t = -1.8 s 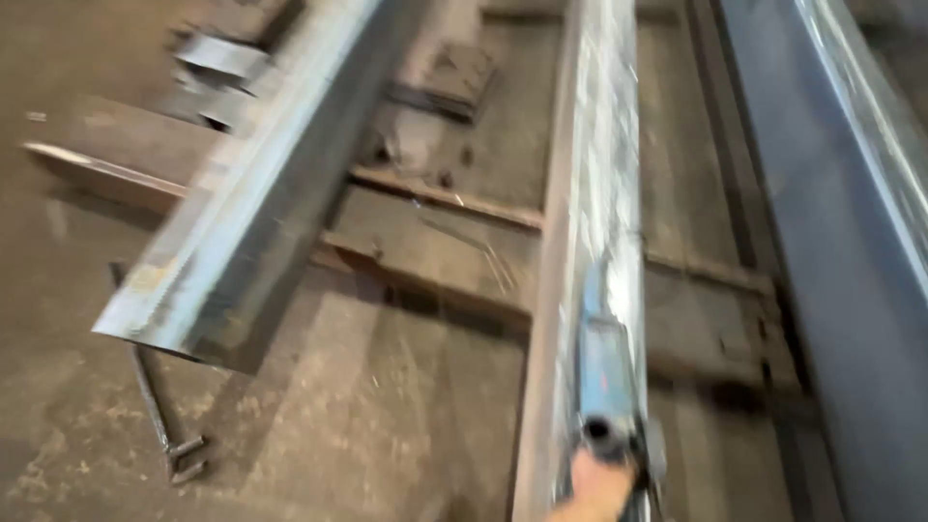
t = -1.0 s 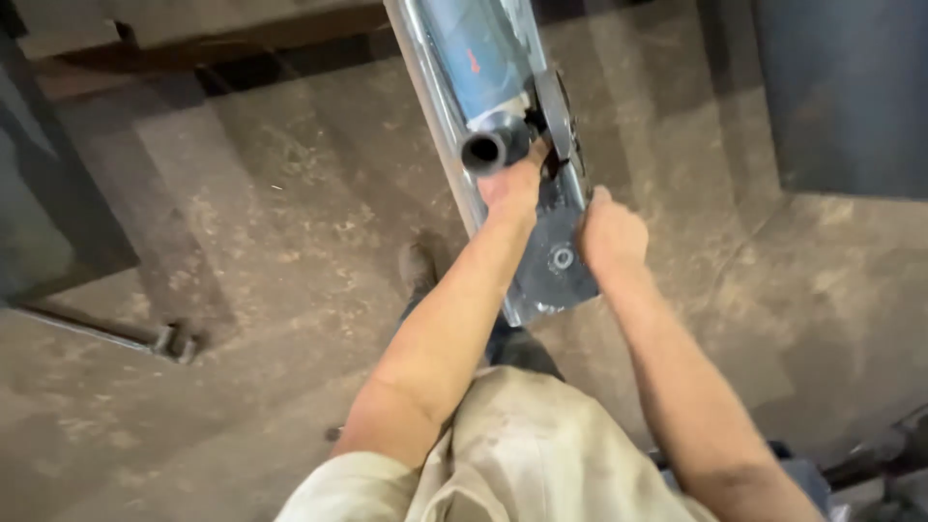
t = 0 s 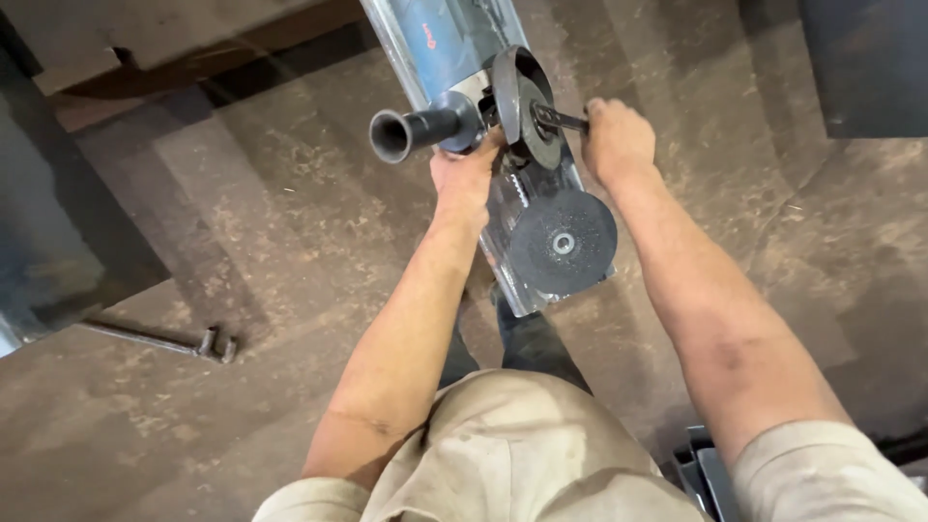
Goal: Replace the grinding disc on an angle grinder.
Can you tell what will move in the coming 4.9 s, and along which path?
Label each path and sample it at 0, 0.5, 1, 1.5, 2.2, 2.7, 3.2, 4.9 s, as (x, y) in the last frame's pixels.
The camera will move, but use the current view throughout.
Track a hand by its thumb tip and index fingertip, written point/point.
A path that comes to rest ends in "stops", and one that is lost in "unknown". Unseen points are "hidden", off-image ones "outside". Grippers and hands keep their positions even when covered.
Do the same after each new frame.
blue angle grinder: (452, 51) (474, 53) (456, 48) (487, 61) (477, 61) (507, 62) (512, 59) (496, 82)
small worn gray grinding disc: (541, 126) (534, 134) (524, 142) (507, 152) (497, 157) (496, 165) (492, 166) (479, 212)
flat black pin spanner: (568, 122) (567, 127) (549, 71) (545, 89) (540, 93) (569, 106) (569, 99) hidden
round metal lock nut: (544, 120) (526, 143) (525, 147) (540, 167) (528, 168) (531, 171) (522, 168) hidden
left hand: (503, 132)/(474, 120) (481, 145)/(481, 144) (473, 152)/(477, 143) (492, 166)/(511, 160) (487, 171)/(506, 169) (492, 159)/(505, 161) (479, 192)/(482, 208) (500, 160)/(502, 154)
right hand: (588, 130)/(591, 123) (589, 91)/(592, 77) (537, 72)/(534, 64) (561, 103)/(551, 81) (554, 112)/(543, 85) (574, 123)/(569, 99) (571, 114)/(574, 97) unknown

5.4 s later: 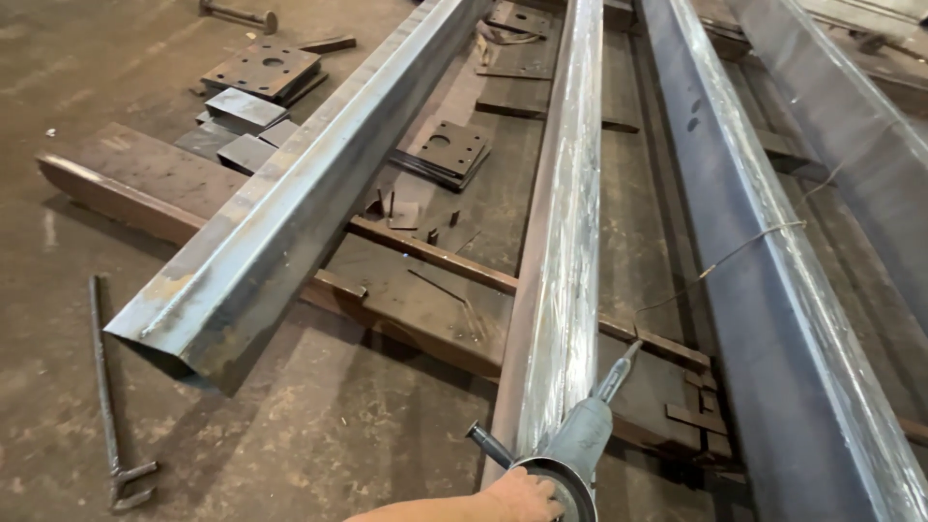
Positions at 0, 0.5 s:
left hand: (544, 518)/(552, 515) (556, 499)/(562, 501)

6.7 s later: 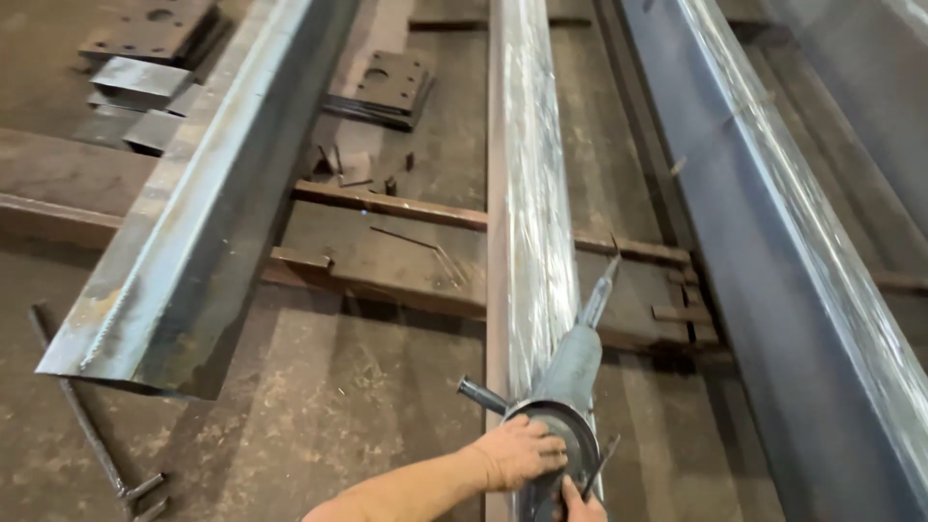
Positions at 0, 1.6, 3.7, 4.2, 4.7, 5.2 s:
small worn gray grinding disc: (558, 442) (551, 388) (189, 333) (146, 314) (137, 333) (137, 333)
flat black pin spanner: hidden (597, 407) hidden hidden (591, 505) (615, 416)
left hand: (535, 469)/(563, 455) (500, 402)/(499, 417) (192, 348)/(198, 358) (315, 346)/(311, 357) (237, 419)/(221, 433) (282, 475)/(272, 464)

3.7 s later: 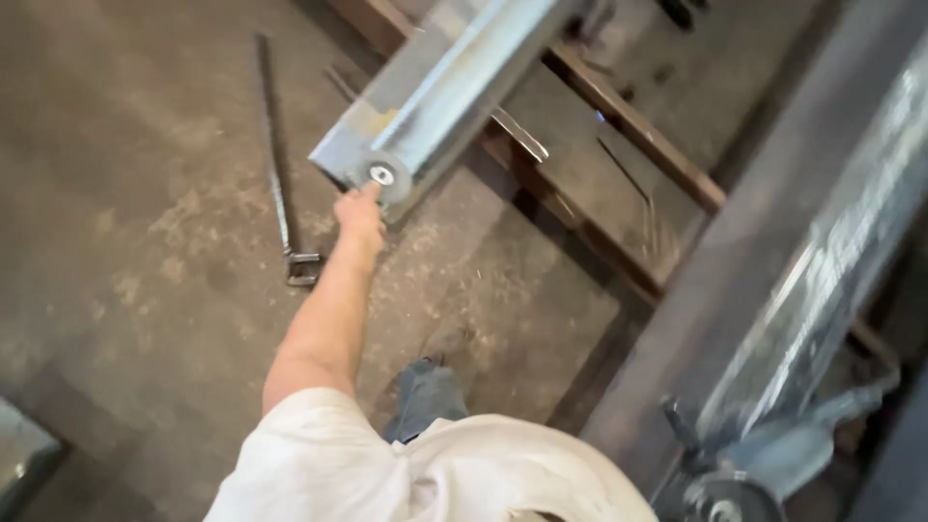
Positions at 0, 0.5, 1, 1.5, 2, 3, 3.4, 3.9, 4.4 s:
small worn gray grinding disc: (384, 177) (361, 147) (346, 156) stops
large black grinding disc: (712, 521) (712, 521) (712, 521) (712, 521) (712, 521) outside outside outside (681, 484)
flat black pin spanner: hidden hidden outside (725, 459) outside outside outside outside outside
left hand: (375, 188)/(375, 198) (472, 237)/(464, 245) (377, 261)/(361, 265) (403, 331)/(396, 316) (425, 346)/(415, 338) (441, 344)/(434, 327) (445, 348)/(434, 333) (469, 351)/(462, 332) (449, 330)/(439, 315)

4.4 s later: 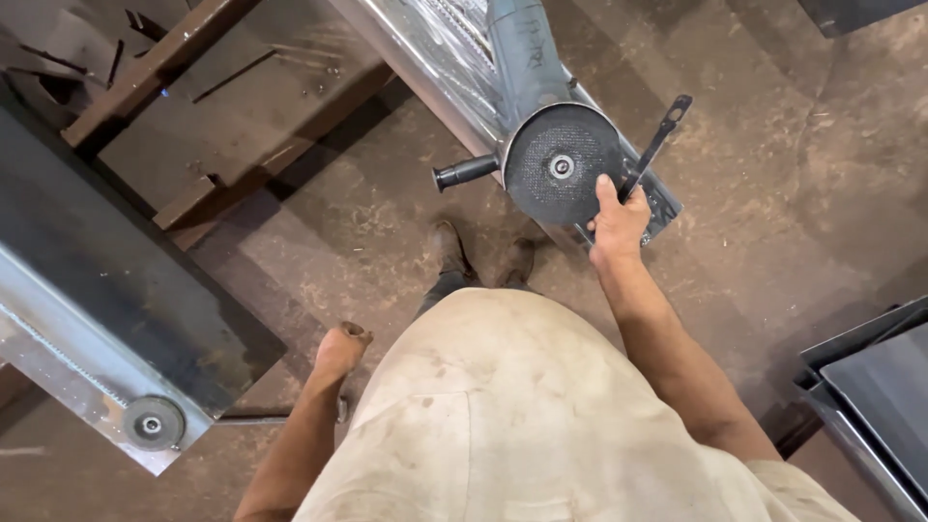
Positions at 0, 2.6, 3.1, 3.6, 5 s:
large black grinding disc: (563, 167) (544, 151) stops
flat black pin spanner: (652, 149) (579, 219) stops
left hand: (369, 333)/(358, 333) (381, 366)/(383, 368) (419, 353)/(422, 364) (406, 322)/(409, 320) (433, 208)/(444, 198)

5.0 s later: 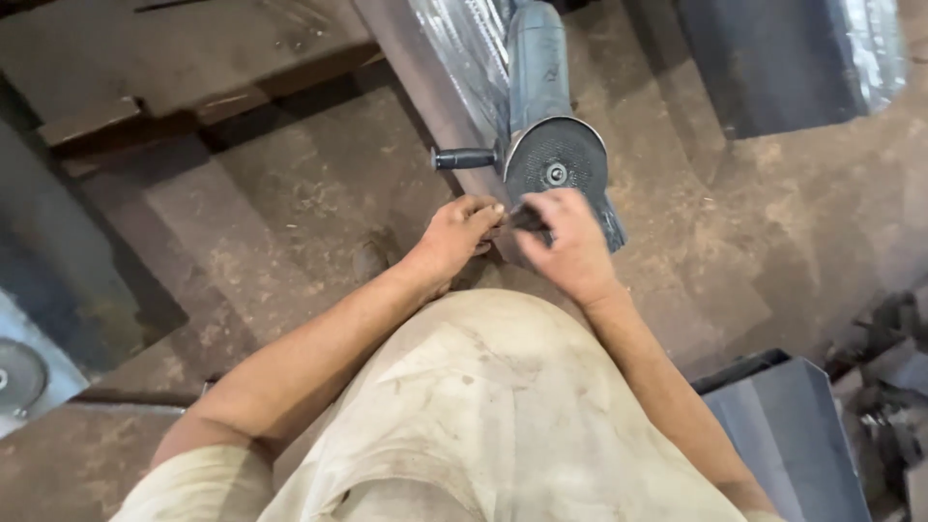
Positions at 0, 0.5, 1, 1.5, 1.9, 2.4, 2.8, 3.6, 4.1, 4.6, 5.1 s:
large black grinding disc: (555, 173) (542, 185) (544, 181) (550, 182) (550, 182) (553, 183) (554, 181) (553, 180) (555, 182) (560, 185) (563, 190)
round metal lock nut: (522, 218) (565, 187) (547, 179) (551, 181) (551, 181) (551, 183) (554, 180) (553, 180) (553, 182) (558, 181) (566, 186)
left hand: (491, 220)/(494, 212) (521, 209)/(519, 217) (515, 207)/(513, 212) (518, 207)/(517, 213) (518, 208)/(518, 213) (520, 206)/(521, 212) (520, 206)/(521, 211) (521, 204)/(522, 210) (521, 205)/(522, 211) (524, 204)/(524, 211) (533, 211)/(532, 215)
right hand: (517, 249)/(521, 211) (557, 203)/(570, 172) (537, 195)/(554, 168) (549, 202)/(554, 165) (537, 193)/(566, 178) (554, 203)/(553, 167) (549, 195)/(578, 172) (546, 198)/(554, 167) (553, 200)/(560, 167) (551, 199)/(561, 164) (561, 202)/(585, 166)

